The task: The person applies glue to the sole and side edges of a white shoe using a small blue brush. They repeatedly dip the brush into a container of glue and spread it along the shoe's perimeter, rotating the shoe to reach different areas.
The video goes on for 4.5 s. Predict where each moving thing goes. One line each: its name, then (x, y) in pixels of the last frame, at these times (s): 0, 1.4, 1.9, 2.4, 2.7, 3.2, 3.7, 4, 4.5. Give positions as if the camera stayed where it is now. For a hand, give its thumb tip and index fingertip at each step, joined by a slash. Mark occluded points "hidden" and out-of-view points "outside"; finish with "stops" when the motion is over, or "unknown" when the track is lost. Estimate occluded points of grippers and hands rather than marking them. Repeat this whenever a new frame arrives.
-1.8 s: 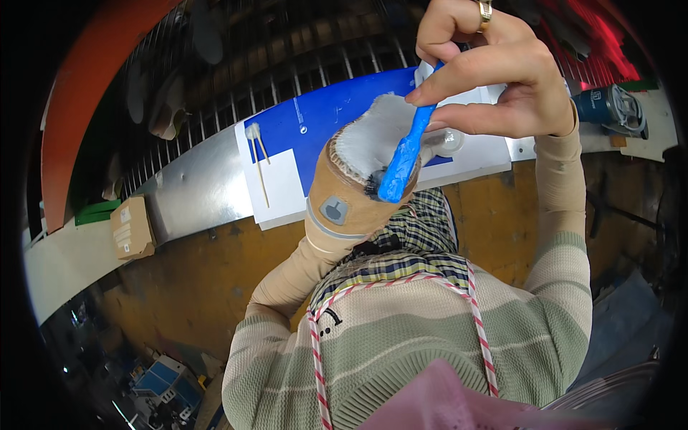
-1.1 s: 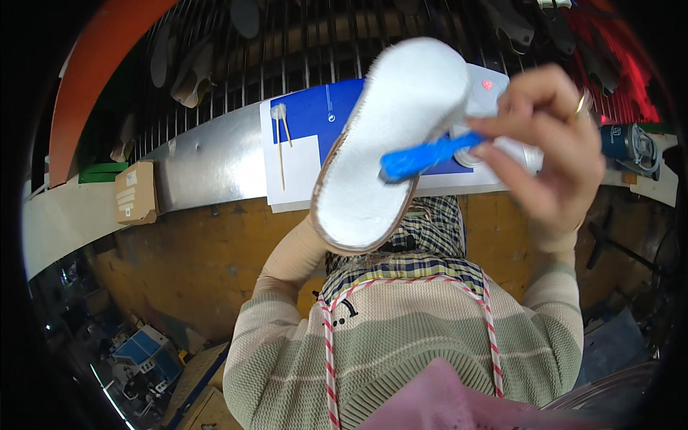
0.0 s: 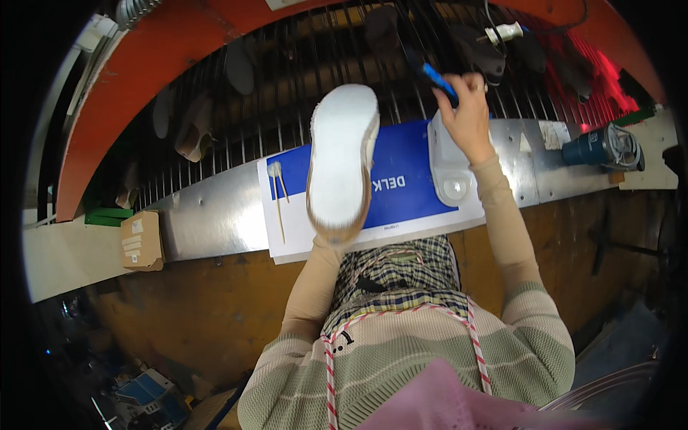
small blue brush: (443, 86) (451, 107) (448, 112) (447, 103) (441, 97) (364, 196) (419, 163) (482, 198) (477, 194)
white and tan sneaker: (342, 161) (323, 80) stops
white and tan sneaker: (239, 67) hidden hidden (213, 97) (210, 173) (319, 223) (316, 206) (318, 210) (313, 203)
left hand: (315, 170)/(343, 153) (237, 100)/(244, 89) (237, 78)/(242, 73) (197, 118)/(204, 111) (166, 245)/(175, 222) (288, 278)/(274, 241) (335, 245)/(304, 190) (332, 245)/(314, 202) (293, 227)/(301, 213)
right hand: (438, 90)/(444, 81) (458, 113)/(456, 108) (455, 119)/(455, 112) (457, 113)/(455, 105) (440, 105)/(437, 98) (353, 207)/(341, 179) (412, 178)/(412, 167) (485, 205)/(487, 196) (480, 200)/(483, 195)

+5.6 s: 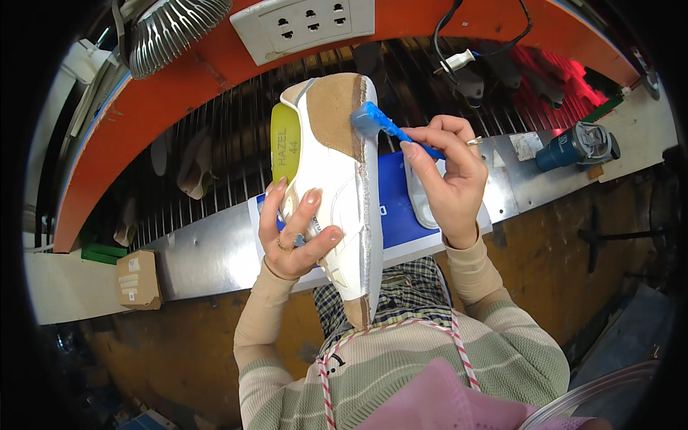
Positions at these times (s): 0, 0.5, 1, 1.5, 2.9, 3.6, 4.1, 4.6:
small blue brush: (401, 134) (417, 106) (412, 140) (403, 134) (406, 180) (389, 147) (403, 202) (408, 186)
left hand: (337, 226)/(342, 226) (334, 231)/(345, 236) (334, 232)/(345, 238) (336, 223)/(320, 217) (331, 213)/(334, 206) (338, 210)/(324, 198) (329, 192)/(331, 175) (334, 198)/(341, 181)
right hand: (403, 148)/(407, 131) (424, 119)/(428, 104) (425, 149)/(428, 129) (404, 144)/(405, 125) (417, 185)/(417, 167) (394, 159)/(391, 144) (405, 221)/(403, 209) (412, 201)/(416, 184)

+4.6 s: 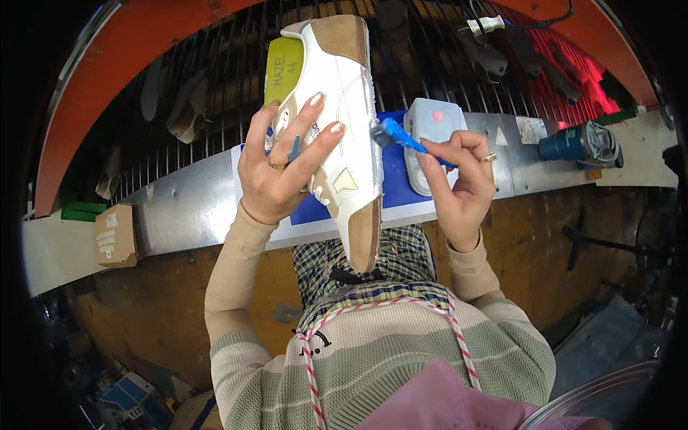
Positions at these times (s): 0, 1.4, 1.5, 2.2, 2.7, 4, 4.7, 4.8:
small blue brush: (414, 144) (418, 184) (415, 166) (430, 191) (463, 128) (453, 184) (414, 184) (414, 176)
white and tan sneaker: (331, 134) (329, 141) (331, 141) (323, 140) (339, 148) (325, 146) (332, 121) (331, 122)
left hand: (329, 148)/(341, 127) (324, 148)/(334, 123) (325, 149)/(335, 124) (320, 145)/(322, 114) (331, 155)/(344, 131) (320, 152)/(314, 113) (320, 122)/(322, 79) (319, 124)/(323, 81)
right hand: (416, 161)/(424, 143) (425, 188)/(428, 165) (425, 179)/(429, 158) (437, 198)/(437, 185) (405, 178)/(440, 115) (454, 189)/(459, 187) (412, 195)/(419, 178) (413, 189)/(421, 172)

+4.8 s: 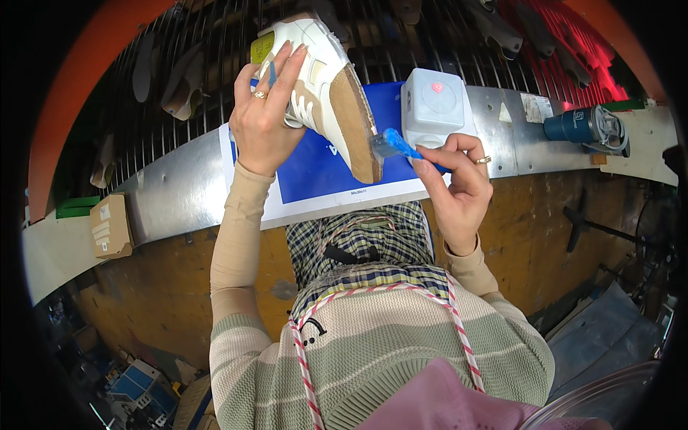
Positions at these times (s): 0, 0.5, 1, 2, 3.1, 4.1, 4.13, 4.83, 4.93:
small blue brush: (412, 153) (415, 117) (417, 129) (408, 137) (451, 165) (433, 63) (435, 58) (434, 103) (435, 117)
white and tan sneaker: (320, 95) (333, 112) (333, 115) (327, 141) (300, 122) (355, 143) (355, 143) (349, 138) (345, 134)
left hand: (308, 97)/(309, 51) (314, 113)/(324, 72) (308, 112)/(320, 66) (306, 182)/(319, 123) (309, 159)/(260, 109) (341, 193)/(322, 109) (341, 194)/(322, 110) (326, 187)/(315, 100) (324, 181)/(312, 97)
right hand: (411, 167)/(419, 148) (419, 132)/(429, 116) (419, 142)/(428, 122) (415, 143)/(422, 116) (453, 168)/(456, 166) (435, 82)/(446, 64) (439, 76)/(449, 59) (446, 107)/(455, 82) (441, 111)/(447, 86)

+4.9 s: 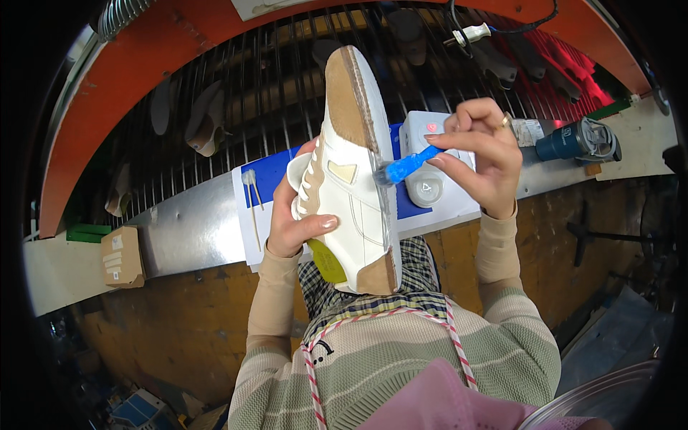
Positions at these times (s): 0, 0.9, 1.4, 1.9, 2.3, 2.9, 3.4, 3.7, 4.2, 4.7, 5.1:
small blue brush: (424, 157) (409, 144) (409, 117) (416, 151) (424, 182) (410, 178) (406, 165) (412, 192) (396, 148) (408, 197) (449, 194)
white and tan sneaker: (350, 177) (348, 183) (354, 186) (350, 190) (346, 191) (336, 193) (337, 194) (330, 194) (336, 199) (326, 195) (283, 184)
left hand: (333, 218)/(321, 144) (321, 195)/(304, 143) (334, 210)/(308, 148) (319, 207)/(303, 151) (307, 203)/(297, 152) (298, 205)/(280, 154) (289, 203)/(287, 160) (280, 203)/(279, 162) (289, 208)/(289, 161) (292, 210)/(277, 154) (237, 199)/(264, 166)
right hand: (429, 151)/(431, 130) (414, 157)/(423, 140) (417, 130)/(429, 114) (430, 156)/(436, 137) (435, 189)/(439, 173) (420, 190)/(430, 172) (416, 178)/(426, 158) (424, 198)/(428, 180) (405, 169)/(406, 158) (418, 205)/(421, 187) (455, 198)/(459, 193)

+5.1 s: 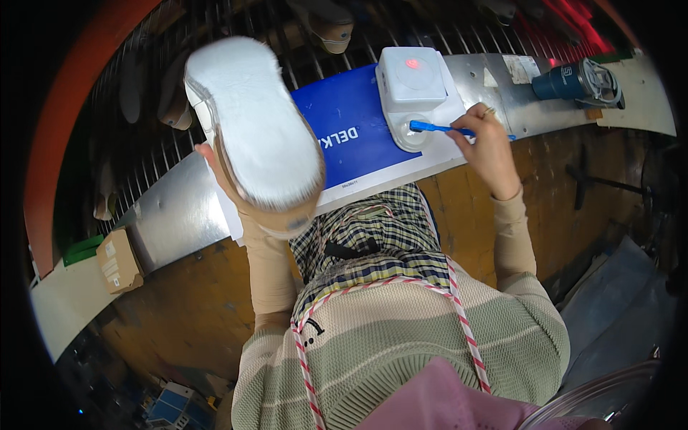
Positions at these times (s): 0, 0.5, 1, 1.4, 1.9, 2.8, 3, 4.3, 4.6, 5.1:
small blue brush: (446, 129) (454, 134) (422, 153) (400, 137) (388, 118) (373, 101) (366, 112) (301, 146) (280, 157) (311, 155)
white and tan sneaker: (256, 131) (292, 138) (298, 133) (302, 142) (304, 148) (296, 152) (293, 151) (310, 200) (316, 203) (317, 195)
left hand: (206, 154)/(235, 116) (239, 146)/(265, 122) (254, 128)/(263, 99) (247, 141)/(264, 112) (250, 148)/(264, 116) (240, 154)/(263, 125) (234, 151)/(262, 118) (293, 194)/(332, 183) (325, 206)/(366, 201) (309, 190)/(341, 185)
right hand: (453, 133)/(457, 128) (459, 142)/(462, 140) (426, 162)/(425, 149) (413, 150)/(419, 128) (404, 128)/(410, 106) (392, 114)/(399, 92) (387, 120)/(392, 97) (326, 127)/(299, 101) (304, 139)/(273, 118) (333, 140)/(303, 95)

